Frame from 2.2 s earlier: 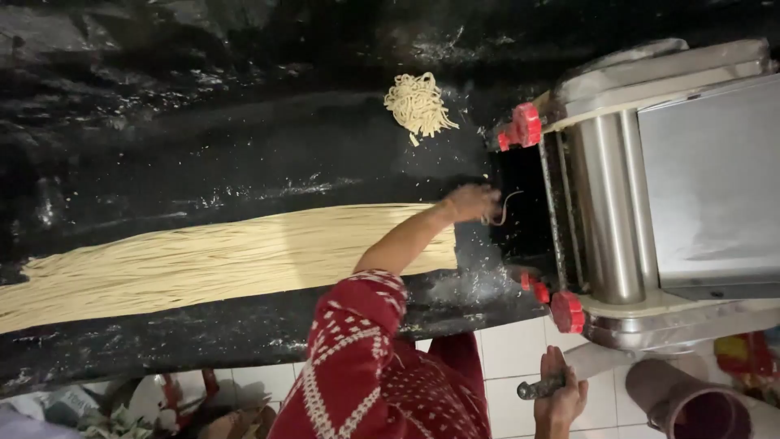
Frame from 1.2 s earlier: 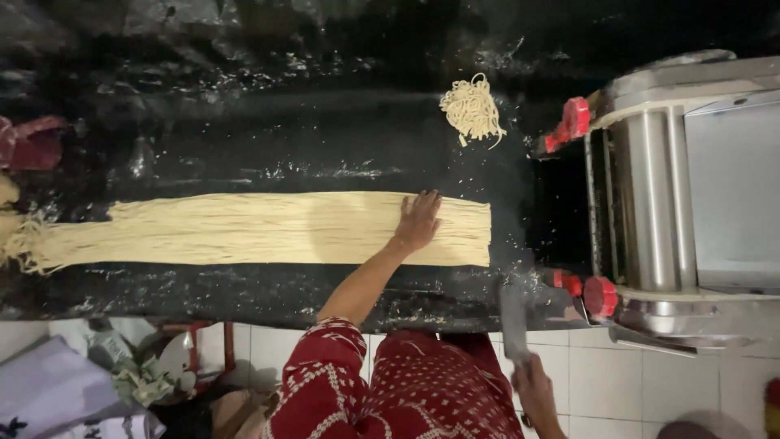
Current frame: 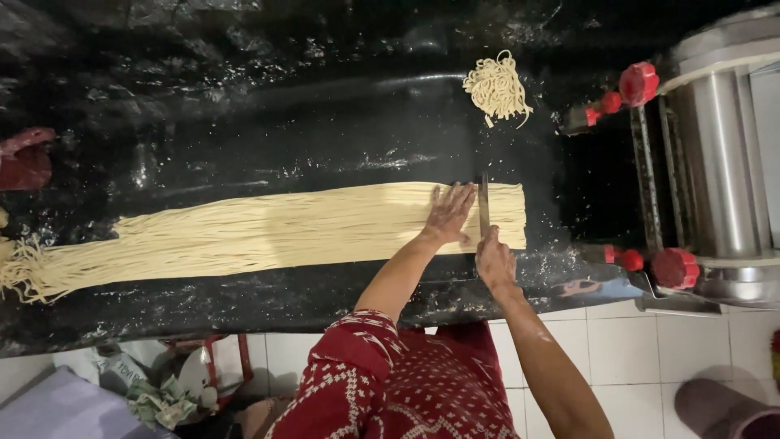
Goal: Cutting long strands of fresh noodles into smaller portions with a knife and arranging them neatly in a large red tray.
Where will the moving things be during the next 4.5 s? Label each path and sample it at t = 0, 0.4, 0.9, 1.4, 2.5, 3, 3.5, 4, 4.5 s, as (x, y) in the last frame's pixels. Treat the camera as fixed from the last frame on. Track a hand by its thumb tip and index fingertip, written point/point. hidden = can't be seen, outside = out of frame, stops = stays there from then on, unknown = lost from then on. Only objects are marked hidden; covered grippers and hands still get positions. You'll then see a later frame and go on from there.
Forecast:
metal cleaver knife: (484, 211) (483, 202) (485, 201) (485, 212) (484, 281) (442, 208) (437, 210) (436, 203) (436, 223)
left hand: (467, 243)/(475, 193) (469, 243)/(476, 193) (469, 242)/(477, 193) (467, 253)/(474, 200) (447, 214)/(436, 185) (430, 208)/(428, 191) (428, 207)/(428, 190) (428, 206)/(427, 191) (426, 215)/(425, 197)
right hand: (483, 241)/(492, 230) (483, 235)/(497, 221) (483, 233)/(497, 218) (491, 228)/(475, 249) (487, 299)/(481, 323) (435, 242)/(446, 228) (435, 245)/(448, 230) (433, 227)/(445, 236) (431, 258)/(446, 245)

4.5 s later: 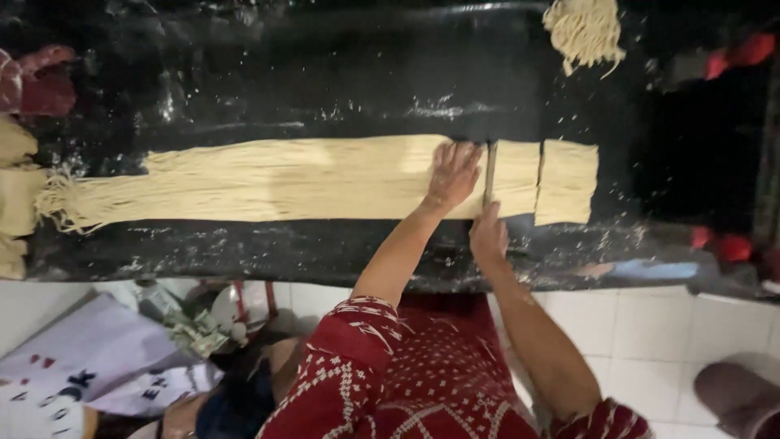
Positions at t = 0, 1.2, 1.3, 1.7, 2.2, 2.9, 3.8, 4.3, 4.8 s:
metal cleaver knife: (490, 178) (484, 250) (477, 240) (445, 163) (444, 157) (441, 178) (442, 187) (433, 247) (394, 162)
left hand: (479, 169)/(480, 148) (472, 199)/(468, 159) (450, 169)/(447, 137) (436, 166)/(440, 138) (434, 166)/(438, 141) (430, 168)/(439, 141) (427, 205)/(429, 169) (426, 195)/(421, 156) (386, 160)/(388, 138)
right hand: (480, 217)/(497, 204) (472, 291)/(484, 287) (486, 272)/(471, 278) (437, 201)/(451, 190) (437, 193)/(455, 181) (436, 218)/(453, 202) (428, 226)/(450, 213) (427, 288)/(439, 278) (387, 202)/(403, 186)

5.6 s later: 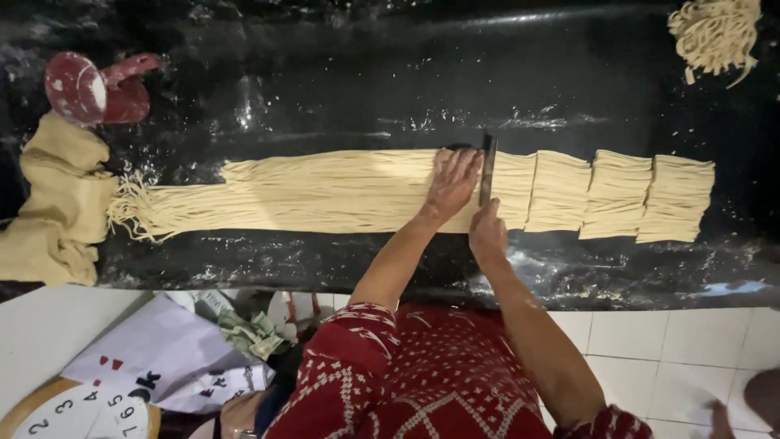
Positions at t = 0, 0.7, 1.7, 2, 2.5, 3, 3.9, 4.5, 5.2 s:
metal cleaver knife: (486, 174) (480, 192) (472, 268) (442, 196) (427, 179) (435, 174) (433, 201) (432, 236) (394, 196)
left hand: (476, 177)/(479, 157) (466, 187)/(474, 162) (445, 196)/(443, 166) (425, 176)/(426, 151) (422, 182)/(427, 156) (425, 182)/(429, 157) (410, 201)/(417, 176) (420, 220)/(419, 188) (384, 181)/(387, 156)
right hand: (478, 219)/(498, 200) (467, 234)/(485, 216) (458, 308)/(475, 298) (431, 238)/(446, 225) (416, 217)/(436, 200) (424, 212)/(444, 196) (426, 238)/(444, 223) (421, 270)/(437, 259) (386, 231)/(398, 222)

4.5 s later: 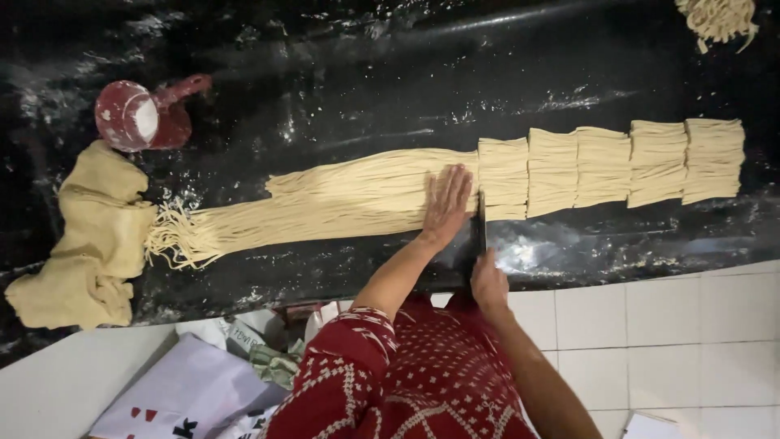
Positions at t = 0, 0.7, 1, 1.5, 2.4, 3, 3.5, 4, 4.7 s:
metal cleaver knife: (483, 227) (447, 188) (437, 179) (438, 176) (440, 189) (436, 214) (438, 250) (417, 211) (388, 185)
left hand: (471, 211)/(471, 178) (428, 180)/(428, 156) (427, 183)/(423, 161) (427, 183)/(428, 162) (428, 207)/(424, 178) (427, 224)/(421, 197) (426, 212)/(421, 184) (385, 194)/(376, 164) (384, 189)/(383, 167)
right hand: (478, 261)/(490, 250) (444, 223)/(454, 214) (434, 218)/(446, 199) (433, 213)/(449, 198) (437, 225)/(453, 212) (431, 249)/(446, 238) (432, 287)/(449, 274) (413, 251)/(423, 244) (381, 220)/(393, 210)

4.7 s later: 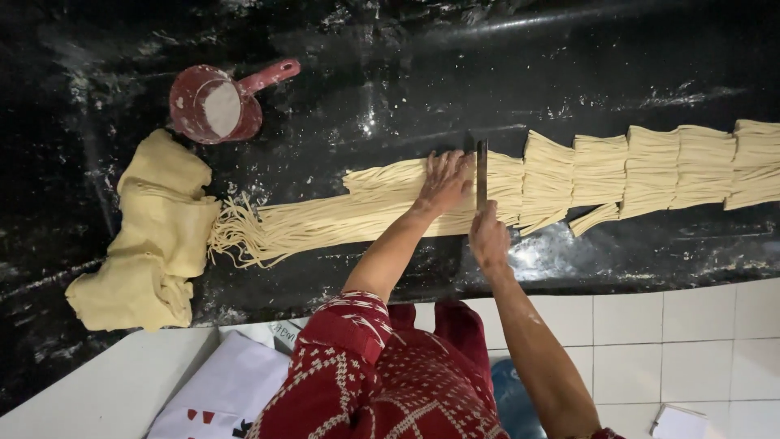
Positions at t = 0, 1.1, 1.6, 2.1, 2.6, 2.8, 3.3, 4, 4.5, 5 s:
metal cleaver knife: (481, 179) (479, 178) (478, 190) (474, 207) (480, 269) (455, 222) (431, 187) (435, 182) (433, 187) (434, 222)
left hand: (470, 183)/(469, 159) (470, 183)/(471, 163) (464, 193)/(468, 163) (467, 217)/(469, 190) (470, 226)/(469, 188) (426, 184)/(421, 158) (424, 188)/(422, 172) (431, 189)/(429, 171) (423, 191)/(423, 171) (418, 228)/(417, 204)
right hand: (474, 216)/(485, 205) (480, 211)/(493, 198) (471, 228)/(486, 214) (469, 242)/(485, 232) (476, 307)/(480, 300) (450, 262)/(458, 254) (429, 225)/(440, 211) (432, 224)/(447, 209) (428, 222)/(443, 208) (429, 259)/(445, 247)

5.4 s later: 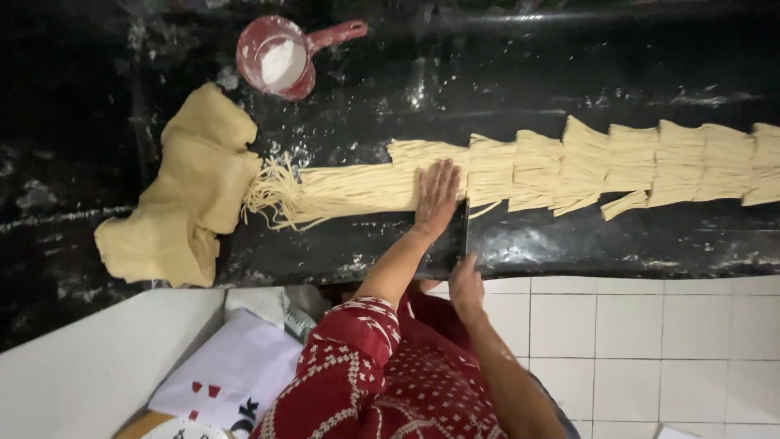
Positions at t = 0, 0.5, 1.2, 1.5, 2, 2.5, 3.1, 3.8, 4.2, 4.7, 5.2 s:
metal cleaver knife: (464, 232) (483, 209) (514, 272) (511, 267) (505, 259) (488, 231) (429, 166) (428, 168) (429, 171) (426, 182) (430, 192)
short loose noodle strand: (484, 211) (483, 210) (482, 209) (501, 199) (488, 212) hidden hidden hidden hidden hidden hidden
left hand: (458, 197)/(459, 168) (453, 181)/(457, 160) (477, 208)/(476, 205) (502, 201)/(494, 200) (477, 210)/(477, 203) (455, 175)/(451, 167) (404, 154)/(411, 146) (422, 170)/(420, 156) (418, 173)/(417, 158) (418, 168)/(418, 150) (418, 173)/(418, 150)
right hand: (458, 266)/(472, 256) (472, 245)/(479, 244) (494, 299)/(491, 302) (492, 293)/(488, 297) (487, 285)/(484, 289) (479, 263)/(476, 263) (420, 203)/(429, 194) (422, 200)/(436, 190) (422, 206)/(439, 193) (419, 217)/(436, 205) (424, 228)/(440, 219)

